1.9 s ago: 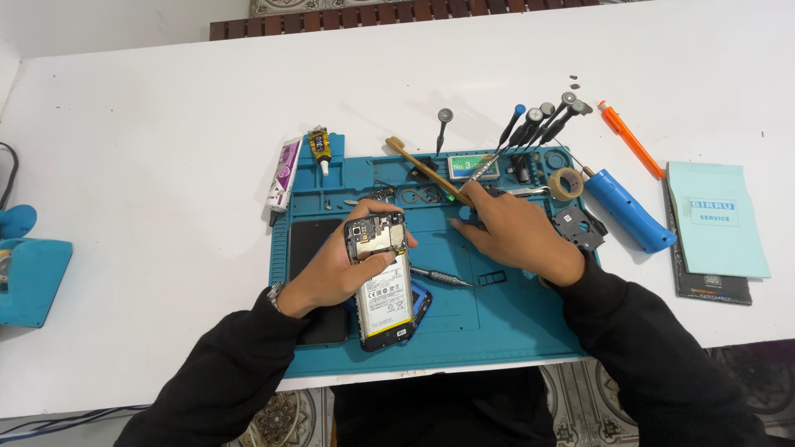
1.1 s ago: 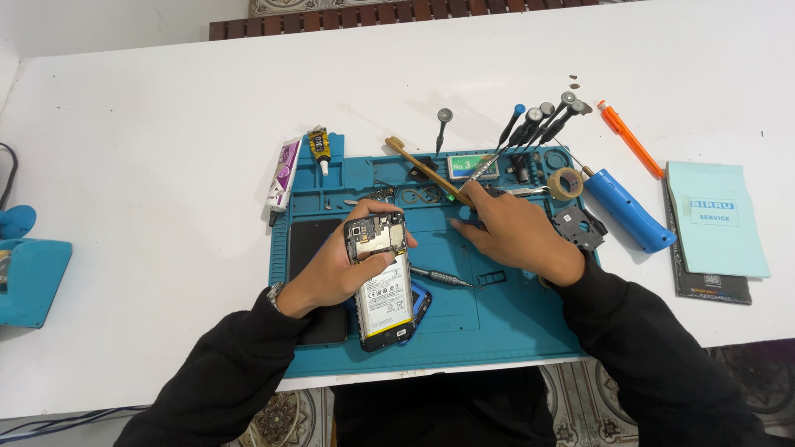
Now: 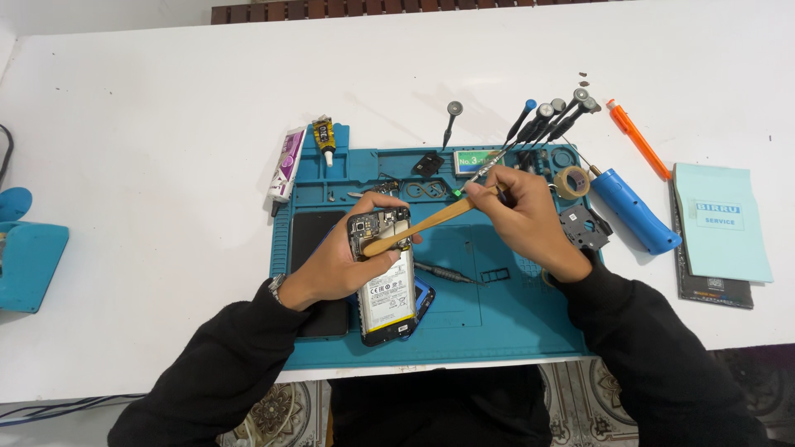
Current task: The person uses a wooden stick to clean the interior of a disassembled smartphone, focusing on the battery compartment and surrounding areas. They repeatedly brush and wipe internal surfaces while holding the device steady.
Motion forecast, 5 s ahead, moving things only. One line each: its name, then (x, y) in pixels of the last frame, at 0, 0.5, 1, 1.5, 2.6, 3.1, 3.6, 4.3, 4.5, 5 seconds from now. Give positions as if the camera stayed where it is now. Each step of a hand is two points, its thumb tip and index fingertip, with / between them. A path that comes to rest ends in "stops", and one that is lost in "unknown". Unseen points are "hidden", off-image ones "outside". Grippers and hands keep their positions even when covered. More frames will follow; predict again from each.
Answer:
wooden toothbrush: (440, 216) (449, 213) (449, 214) (442, 218) (455, 207) (452, 208) (458, 205) (458, 207) (458, 207) (453, 212)
left hand: (393, 260)/(404, 212) (397, 260)/(405, 212) (399, 262)/(407, 213) (398, 262)/(405, 212) (393, 264)/(401, 211) (393, 264)/(400, 211) (360, 260)/(400, 206) (357, 265)/(404, 208) stops
right hand: (470, 187)/(491, 212) (474, 192)/(481, 199) (484, 183)/(498, 211) (471, 198)/(474, 204) (482, 178)/(495, 195) (479, 183)/(483, 187) (489, 172)/(500, 184) stops

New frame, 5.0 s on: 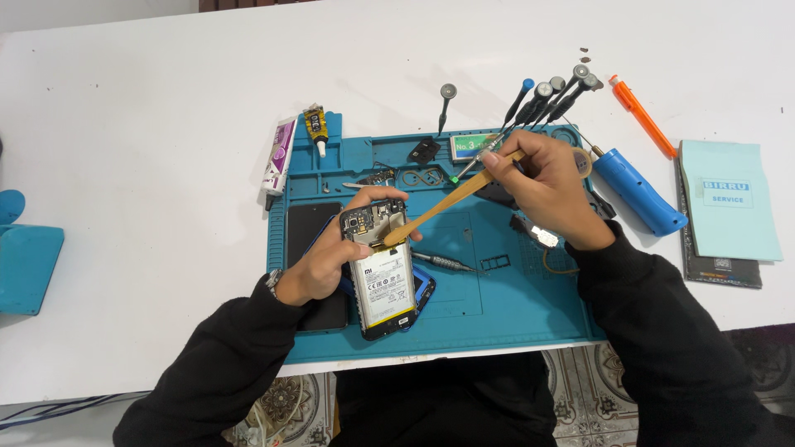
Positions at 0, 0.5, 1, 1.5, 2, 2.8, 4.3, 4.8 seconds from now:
wooden toothbrush: (452, 199) (448, 203) (452, 197) (449, 206) (441, 207) (438, 208) (457, 187) (443, 207)
right hand: (489, 159)/(496, 174) (478, 171)/(499, 190) (480, 166)/(486, 172) (479, 179)/(489, 186) (471, 185)/(479, 191) (465, 186)/(481, 192) (492, 151)/(504, 177) (474, 178)/(484, 193)

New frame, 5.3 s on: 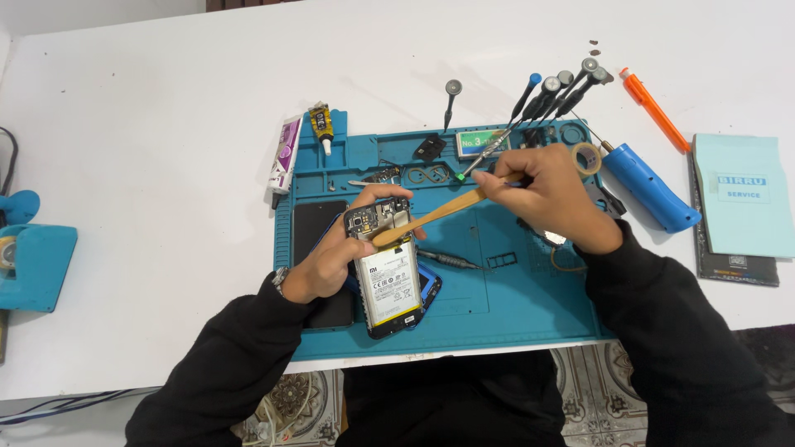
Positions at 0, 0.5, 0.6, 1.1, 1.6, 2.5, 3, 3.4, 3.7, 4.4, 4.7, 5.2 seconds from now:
opened smartphone with exposed battery: (385, 267) (385, 266) (385, 267) (385, 267) (384, 266) (384, 267) (386, 267) (384, 267) (383, 267) (387, 267) (386, 267) (403, 246)
wooden toothbrush: (446, 209) (460, 200) (455, 204) (446, 208) (458, 199) (464, 185) (451, 205) (447, 205) (456, 200) (474, 162) (457, 160) (456, 157)
left hand: (363, 257)/(407, 193) (362, 255)/(407, 194) (363, 256)/(408, 194) (362, 255)/(407, 193) (363, 254)/(406, 194) (374, 251)/(408, 193) (367, 259)/(408, 194) (365, 258)/(407, 194) (365, 259)/(407, 193) (379, 255)/(410, 195) (361, 225)/(404, 192) (380, 310)/(371, 182)
right hand: (477, 180)/(502, 200) (490, 171)/(511, 191) (486, 174)/(509, 194) (482, 175)/(502, 200) (491, 162)/(506, 188) (498, 148)/(511, 181) (488, 162)/(511, 197) (477, 167)/(505, 201) (490, 160)/(497, 191) (518, 126)/(529, 166) (485, 164)/(504, 171) (429, 330)/(419, 210)

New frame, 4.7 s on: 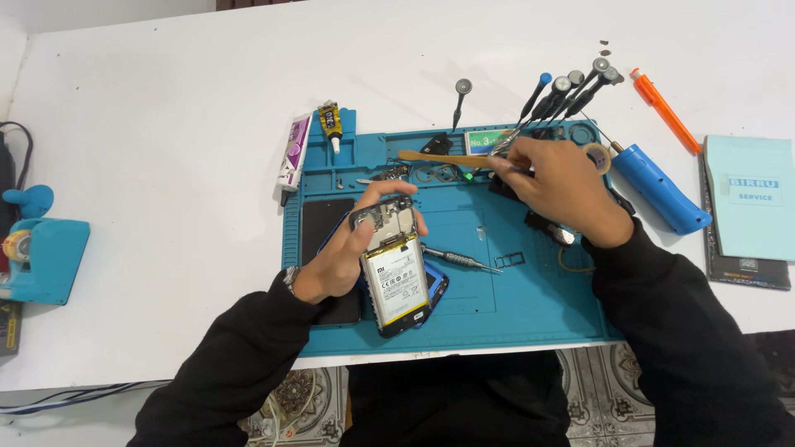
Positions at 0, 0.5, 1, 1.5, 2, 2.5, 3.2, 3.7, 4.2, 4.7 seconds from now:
opened smartphone with exposed battery: (393, 266) (410, 245) (437, 265) (438, 262) stops
left hand: (369, 223)/(411, 191) (387, 308)/(379, 181) (420, 271)/(419, 246) (419, 265)/(411, 254) (418, 266)/(411, 255) (418, 263)/(413, 250) (420, 250)/(414, 224) (416, 249)/(410, 237) (417, 255)/(415, 248) (416, 250)/(411, 233)
right hand: (493, 164)/(511, 171) (435, 329)/(426, 209) (481, 298)/(425, 227) (482, 300)/(428, 227) (482, 302)/(428, 229) (484, 298)/(426, 229) (480, 298)/(426, 224) (481, 298)/(427, 224) (485, 302)/(434, 230) (482, 298)/(432, 219)

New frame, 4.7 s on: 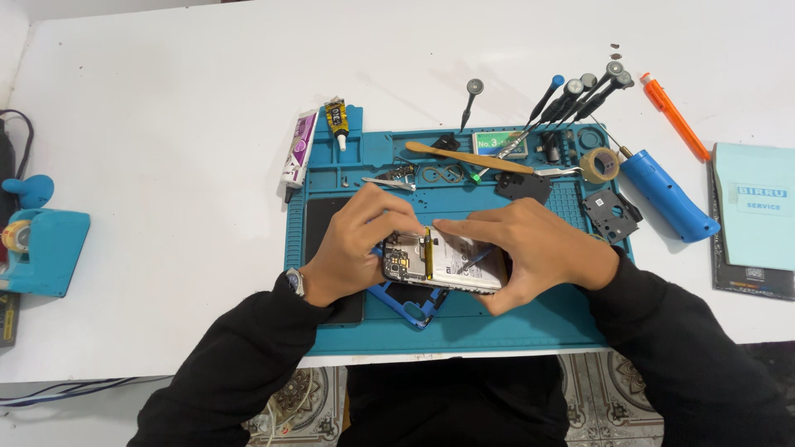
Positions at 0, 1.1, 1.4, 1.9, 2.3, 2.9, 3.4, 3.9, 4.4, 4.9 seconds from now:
left hand: (420, 250)/(415, 233) (421, 268)/(413, 244) (418, 274)/(414, 254) (418, 277)/(416, 267) (423, 273)/(418, 250) (421, 260)/(421, 246) (421, 250)/(415, 236) (421, 255)/(420, 245) (418, 274)/(417, 260) (420, 261)/(419, 253)
right hand: (485, 300)/(436, 219) (480, 305)/(430, 231) (480, 307)/(429, 235) (480, 307)/(431, 234) (480, 304)/(433, 232) (477, 302)/(431, 225) (478, 301)/(434, 219) (478, 306)/(435, 223) (479, 308)/(436, 225) (481, 301)/(439, 217)

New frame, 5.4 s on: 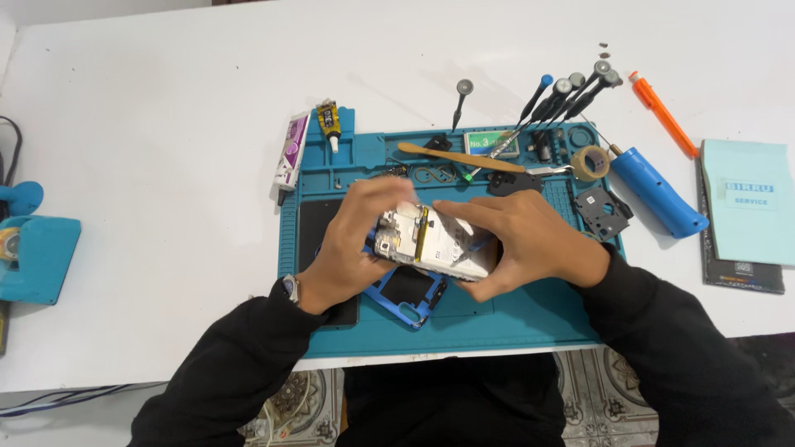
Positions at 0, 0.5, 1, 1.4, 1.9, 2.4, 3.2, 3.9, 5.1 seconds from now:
opened smartphone with exposed battery: (436, 242) (416, 211) (380, 227) (385, 230) (384, 232) (388, 234) stops
wooden toothbrush: (462, 158) (462, 158) (468, 160) (465, 221) (459, 217) (450, 209) (444, 221) (464, 206) (453, 208)
left hand: (425, 253)/(413, 198) (411, 219)/(426, 203) (341, 184)/(413, 183) (337, 179)/(413, 183) (335, 180)/(412, 181) (341, 187)/(415, 192) (348, 196)/(422, 199) (353, 198)/(418, 198) (370, 213)/(418, 223)
right hand: (469, 282)/(439, 205) (427, 267)/(434, 179) (495, 171)/(497, 162) (489, 177)/(495, 166) (490, 224)/(487, 208) (469, 223)/(460, 203) (468, 237)/(461, 216) (478, 223)/(477, 214) (471, 227)/(462, 209)

